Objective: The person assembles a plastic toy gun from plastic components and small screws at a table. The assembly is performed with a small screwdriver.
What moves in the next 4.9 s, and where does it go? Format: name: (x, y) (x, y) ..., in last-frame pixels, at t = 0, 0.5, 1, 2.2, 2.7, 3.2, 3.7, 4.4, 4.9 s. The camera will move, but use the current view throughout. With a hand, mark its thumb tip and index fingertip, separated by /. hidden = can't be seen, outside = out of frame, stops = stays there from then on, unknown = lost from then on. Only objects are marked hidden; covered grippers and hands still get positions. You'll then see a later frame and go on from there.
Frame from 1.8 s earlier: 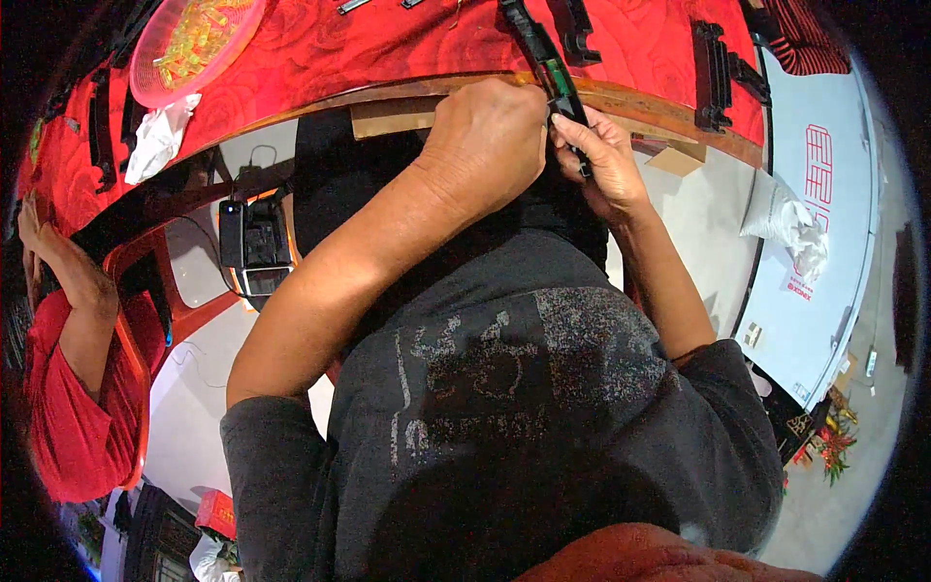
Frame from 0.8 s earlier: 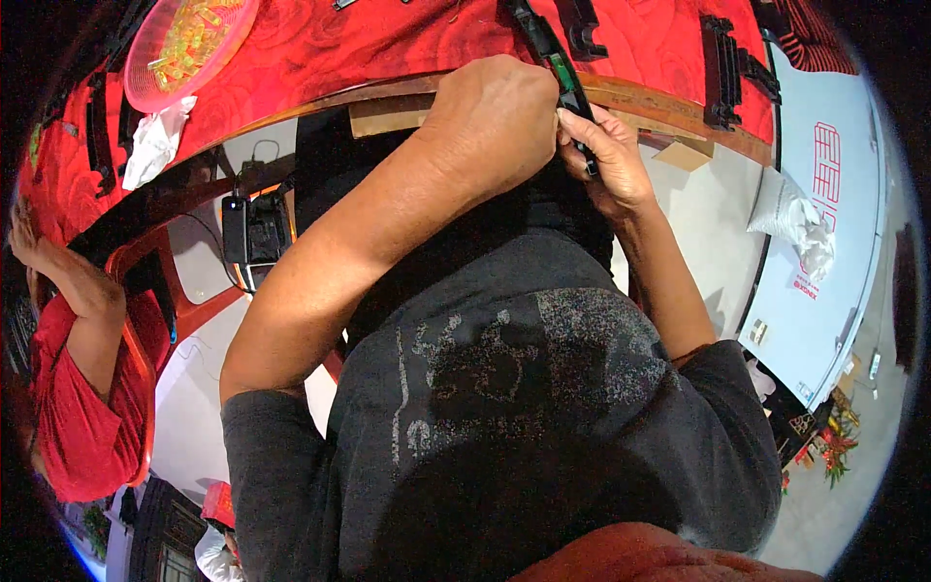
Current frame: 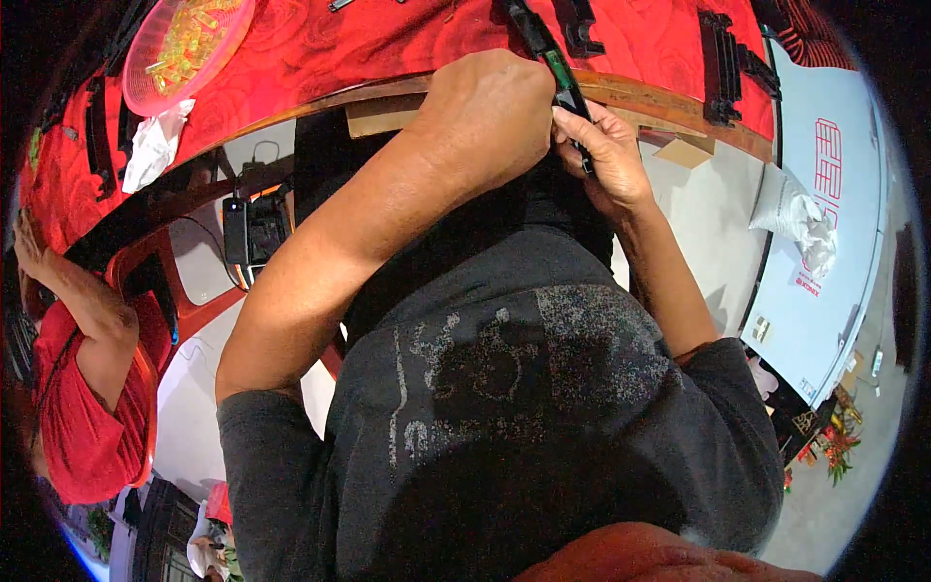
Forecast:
black toy gun with green insert: (559, 70) (557, 61) (564, 67) (567, 65) (566, 66) (569, 64) (551, 36) (569, 66) (568, 66)
left hand: (536, 106)/(520, 102) (543, 112)/(526, 105) (539, 118)/(528, 113) (540, 107)/(528, 102) (535, 100)/(524, 95) (541, 96)/(529, 93) (562, 120)/(548, 104) (546, 108)/(530, 101) (539, 115)/(529, 110)

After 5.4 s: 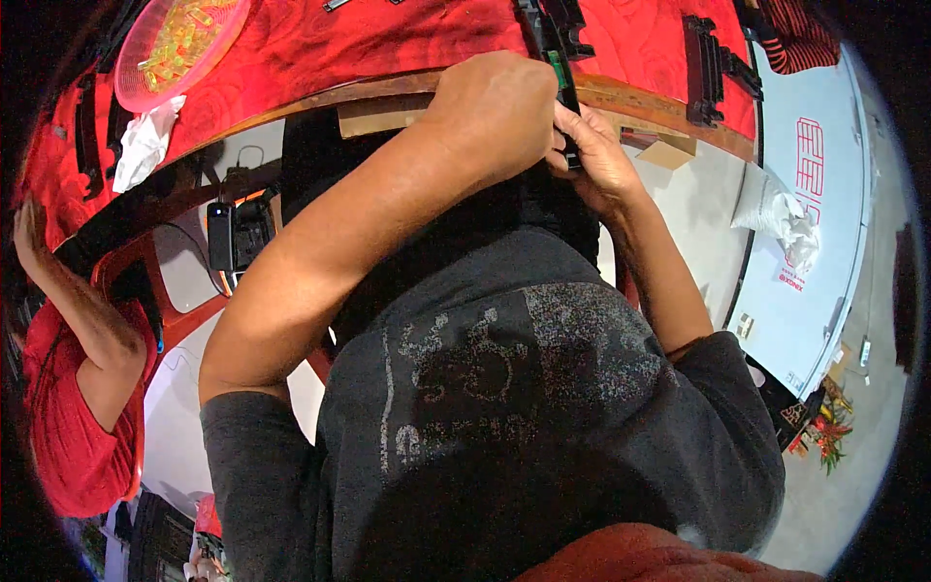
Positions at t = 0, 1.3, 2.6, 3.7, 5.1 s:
black toy gun with green insert: (557, 67) (538, 31) (554, 71) (566, 66) (537, 32)
left hand: (533, 110)/(516, 108) (542, 104)/(524, 98) (529, 100)/(519, 97) (542, 106)/(525, 102) (556, 119)/(536, 106)

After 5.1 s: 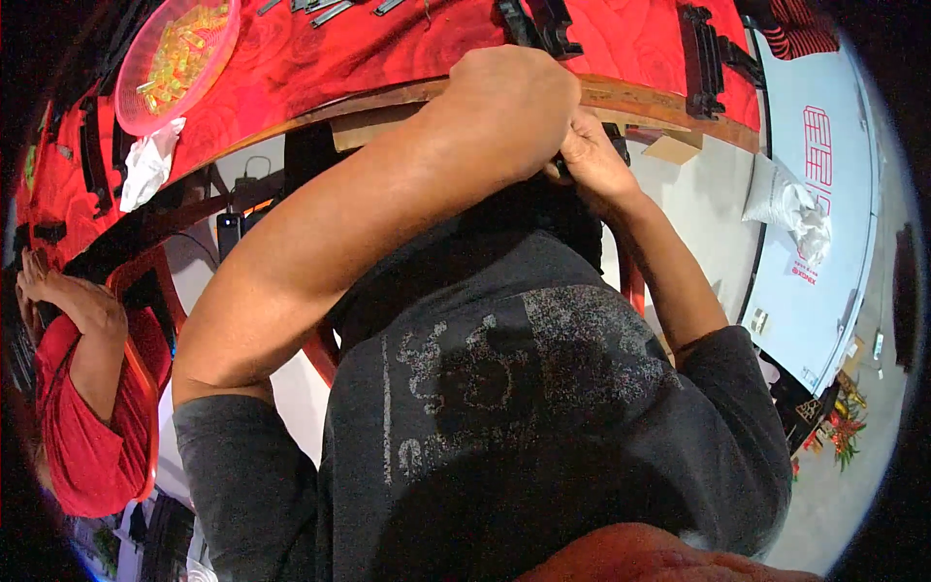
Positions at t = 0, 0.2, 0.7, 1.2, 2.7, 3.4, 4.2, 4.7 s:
black toy gun with green insert: (524, 33) (538, 55) (545, 71) stops
left hand: (547, 120)/(527, 109) (539, 120)/(524, 116) (516, 106)/(508, 106) (532, 124)/(510, 119) (522, 112)/(521, 108) (543, 142)/(515, 105) (557, 105)/(529, 86) (529, 96)/(503, 98)
right hand: (543, 106)/(538, 135) (535, 106)/(531, 130) (535, 102)/(534, 128) (541, 106)/(535, 129) (577, 82)/(535, 116) (575, 82)/(534, 114) stops

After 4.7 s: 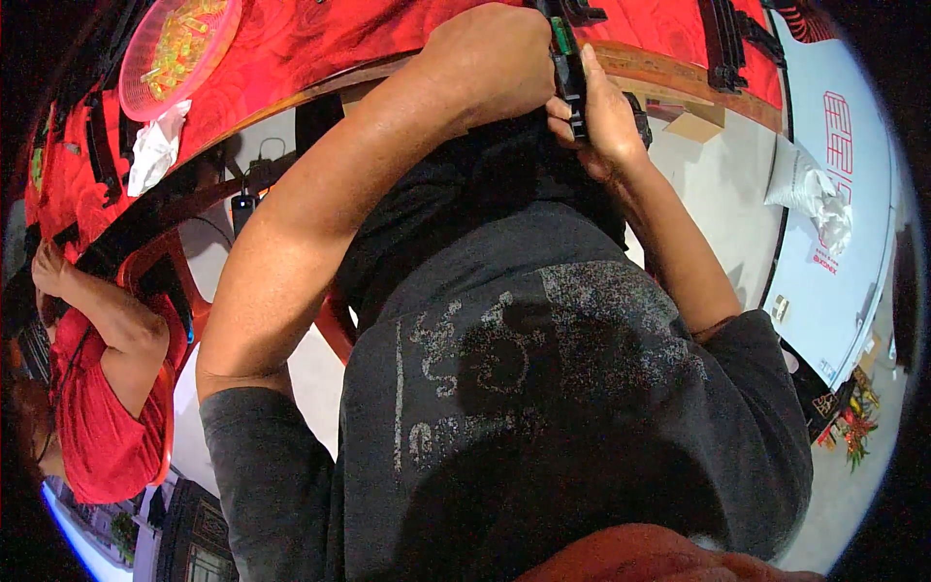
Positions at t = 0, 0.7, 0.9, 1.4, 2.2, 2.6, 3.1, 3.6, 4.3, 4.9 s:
black toy gun with green insert: (563, 42) (565, 43) (572, 47) (562, 41) (561, 40) (558, 40) outside (553, 41) stops
left hand: (546, 61)/(520, 65) (551, 62)/(531, 64) (558, 63)/(535, 63) (550, 97)/(530, 84) (534, 82)/(526, 80) (539, 80)/(520, 70) (545, 73)/(522, 67) (537, 94)/(523, 94) (524, 95)/(508, 82) (527, 97)/(517, 69)
right hand: (588, 47)/(548, 80) (589, 48)/(548, 79) (586, 47)/(559, 80) (596, 45)/(550, 85) (592, 45)/(549, 84) (589, 47)/(542, 87) (570, 63)/(540, 103) (572, 57)/(530, 81) (586, 60)/(531, 89) (577, 63)/(535, 96)

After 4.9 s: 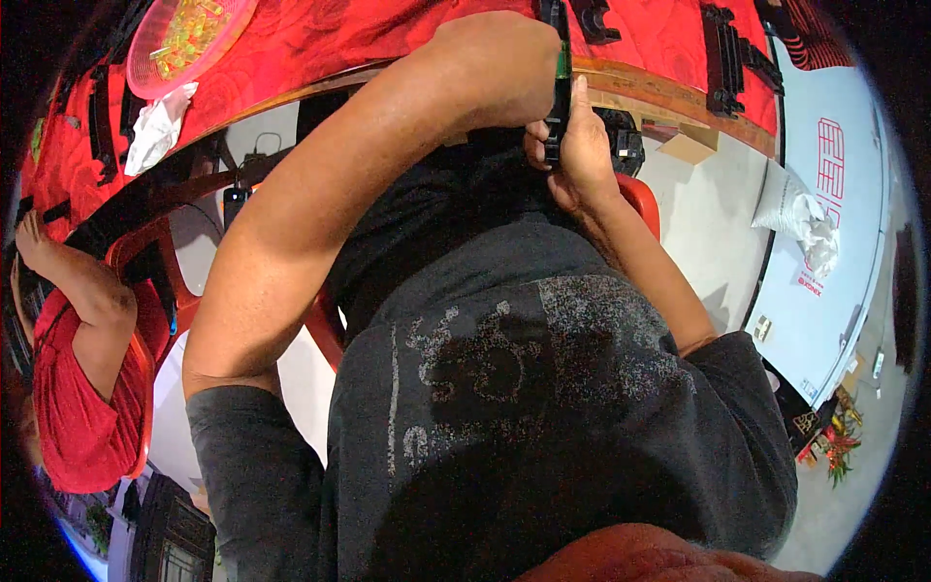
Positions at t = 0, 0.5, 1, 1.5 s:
left hand: (532, 110)/(523, 81) (530, 111)/(517, 104) (531, 118)/(517, 107) (526, 124)/(515, 97)

